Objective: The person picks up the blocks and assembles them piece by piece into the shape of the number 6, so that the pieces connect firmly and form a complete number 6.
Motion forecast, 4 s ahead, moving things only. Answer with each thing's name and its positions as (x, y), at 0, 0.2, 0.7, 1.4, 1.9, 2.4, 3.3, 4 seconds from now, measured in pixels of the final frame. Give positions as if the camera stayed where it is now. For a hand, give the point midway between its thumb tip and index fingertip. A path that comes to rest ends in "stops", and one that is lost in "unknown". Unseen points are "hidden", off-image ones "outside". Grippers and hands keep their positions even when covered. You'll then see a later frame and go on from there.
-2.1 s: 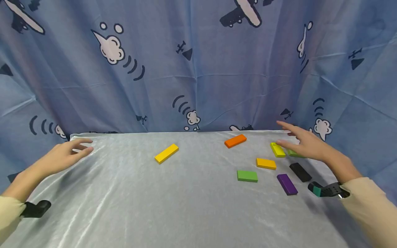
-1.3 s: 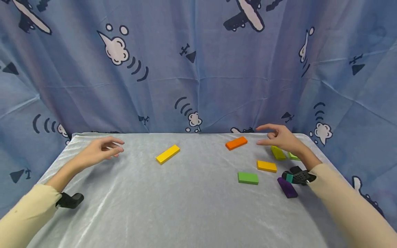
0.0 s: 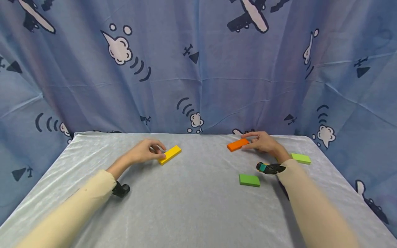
orange block: (238, 145) (238, 145) (236, 144) (230, 141) (222, 141) (214, 142) (200, 143) (195, 143)
right hand: (249, 142) (248, 143) (248, 143) (242, 140) (234, 140) (226, 141) (212, 141) (207, 141)

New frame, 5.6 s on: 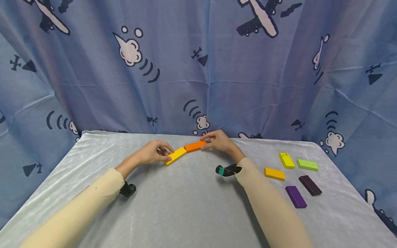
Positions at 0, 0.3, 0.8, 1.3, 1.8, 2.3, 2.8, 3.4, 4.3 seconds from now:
right hand: (207, 144) (211, 144) (211, 144) (211, 143) (217, 138) (226, 138) (234, 139) (249, 144) (271, 154)

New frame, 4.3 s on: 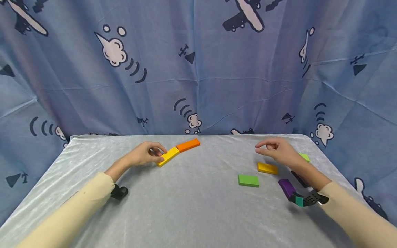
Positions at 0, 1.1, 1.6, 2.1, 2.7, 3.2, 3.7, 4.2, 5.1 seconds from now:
golden yellow block: (267, 168) (267, 168) (267, 168) (267, 168) (265, 165) (261, 160) (255, 159) (243, 157) (225, 158)
right hand: (263, 149) (276, 166) (275, 168) (274, 168) (273, 165) (268, 161) (261, 158) (250, 157) (233, 159)

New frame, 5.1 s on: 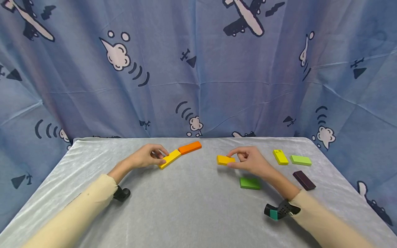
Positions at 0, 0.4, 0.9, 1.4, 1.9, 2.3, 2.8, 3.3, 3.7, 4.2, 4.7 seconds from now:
golden yellow block: (226, 161) (217, 163) (201, 166) (182, 171) (173, 171) stops
right hand: (234, 161) (225, 163) (208, 166) (189, 170) (180, 171) (177, 172) (177, 171) (182, 168) (195, 163) (220, 160) (239, 158)

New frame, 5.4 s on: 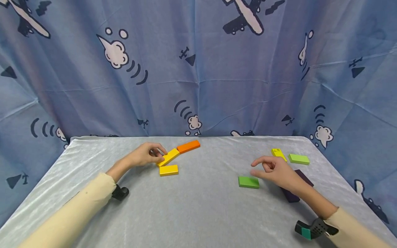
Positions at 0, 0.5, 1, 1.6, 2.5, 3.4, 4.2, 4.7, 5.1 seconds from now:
green block: (249, 182) (249, 182) (249, 182) (246, 182) (238, 177) (221, 174) (210, 171) (203, 170) (195, 169)
right hand: (258, 169) (260, 178) (257, 182) (255, 182) (247, 178) (229, 174) (218, 171) (211, 170) (203, 169)

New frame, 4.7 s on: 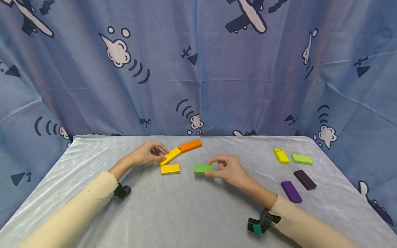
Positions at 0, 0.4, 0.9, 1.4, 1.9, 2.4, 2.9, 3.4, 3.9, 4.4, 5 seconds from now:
green block: (204, 169) (196, 169) (192, 168) (191, 169) stops
right hand: (212, 169) (205, 168) (200, 168) (199, 169) (198, 170) (199, 169) (213, 164) (237, 163) (260, 168) (278, 169) (300, 186)

